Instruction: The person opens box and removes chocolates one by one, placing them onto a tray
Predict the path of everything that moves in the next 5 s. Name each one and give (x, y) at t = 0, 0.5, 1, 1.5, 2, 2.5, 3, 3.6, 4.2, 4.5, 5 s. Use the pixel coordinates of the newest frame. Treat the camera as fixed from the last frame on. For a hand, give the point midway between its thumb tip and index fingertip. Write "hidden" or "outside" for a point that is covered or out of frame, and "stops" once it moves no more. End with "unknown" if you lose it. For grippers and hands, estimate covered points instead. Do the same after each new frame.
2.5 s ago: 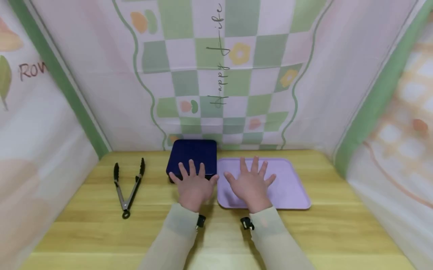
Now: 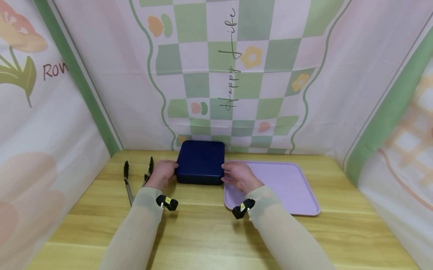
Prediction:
navy blue box lid: (201, 158) (200, 158) (200, 156) (203, 159) (204, 162) (205, 169) (204, 174) (200, 179) (192, 193) (190, 207) (191, 221)
left hand: (185, 162) (184, 161) (185, 162) (187, 164) (188, 167) (188, 170) (187, 168) (183, 173) (174, 187) (172, 201) (173, 215)
right hand: (232, 165) (232, 166) (232, 167) (235, 165) (237, 165) (239, 165) (239, 169) (235, 174) (230, 189) (228, 203) (222, 221)

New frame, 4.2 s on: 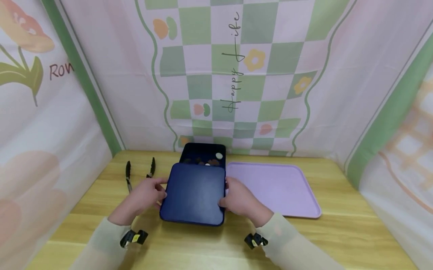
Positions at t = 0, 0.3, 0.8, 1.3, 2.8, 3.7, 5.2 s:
navy blue box lid: (194, 194) (192, 207) (192, 222) (193, 223) (197, 211) stops
left hand: (176, 187) (174, 201) (175, 215) (177, 222) (202, 229) stops
right hand: (231, 190) (229, 203) (223, 222) (222, 227) (216, 233) (217, 231) (295, 207)

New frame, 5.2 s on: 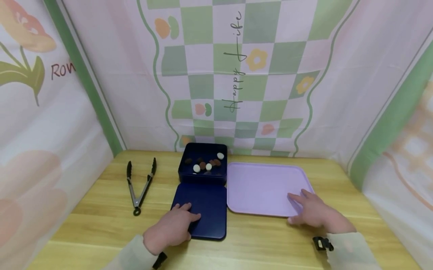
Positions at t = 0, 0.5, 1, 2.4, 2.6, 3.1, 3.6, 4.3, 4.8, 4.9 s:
black and steel tongs: (139, 189) (139, 189) (139, 189) (140, 183) (140, 183) (135, 183) (130, 183) (118, 173) (122, 171) (121, 172)
left hand: (205, 227) (205, 227) (205, 226) (160, 189) (158, 191) unknown

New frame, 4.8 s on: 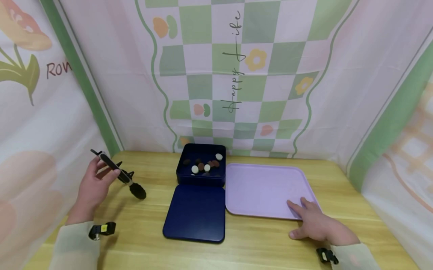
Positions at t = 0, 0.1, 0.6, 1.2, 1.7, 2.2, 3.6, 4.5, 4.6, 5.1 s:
black and steel tongs: (118, 173) (118, 173) (110, 169) (127, 160) (151, 145) (177, 147) (186, 154) (193, 144) (198, 143) (226, 151)
left hand: (119, 160) (117, 160) (103, 159) (119, 151) (143, 136) (178, 136) (190, 145) (191, 134) (198, 134) (233, 142)

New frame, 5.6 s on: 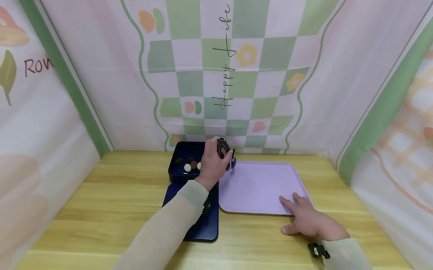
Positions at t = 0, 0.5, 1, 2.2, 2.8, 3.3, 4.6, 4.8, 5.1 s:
black and steel tongs: (226, 152) (226, 152) (224, 153) (219, 148) (183, 132) (177, 142) (169, 148) stops
left hand: (234, 144) (235, 143) (233, 145) (222, 139) (182, 121) (178, 132) (172, 138) stops

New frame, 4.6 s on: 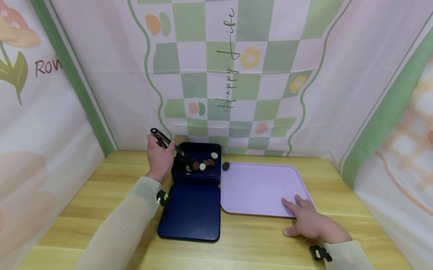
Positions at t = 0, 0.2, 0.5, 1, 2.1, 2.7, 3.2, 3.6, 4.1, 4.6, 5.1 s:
black and steel tongs: (173, 149) (174, 148) (174, 148) (169, 151) (195, 148) (220, 152) (230, 156) (230, 156) (230, 154) (219, 135) (187, 131)
white oval chocolate: (189, 169) (189, 169) (189, 168) (198, 168) (228, 160) (238, 164) (245, 168) stops
left hand: (176, 138) (177, 138) (177, 137) (166, 139) (190, 139) (222, 143) (236, 148) (235, 148) (233, 145) (218, 127) (187, 122)

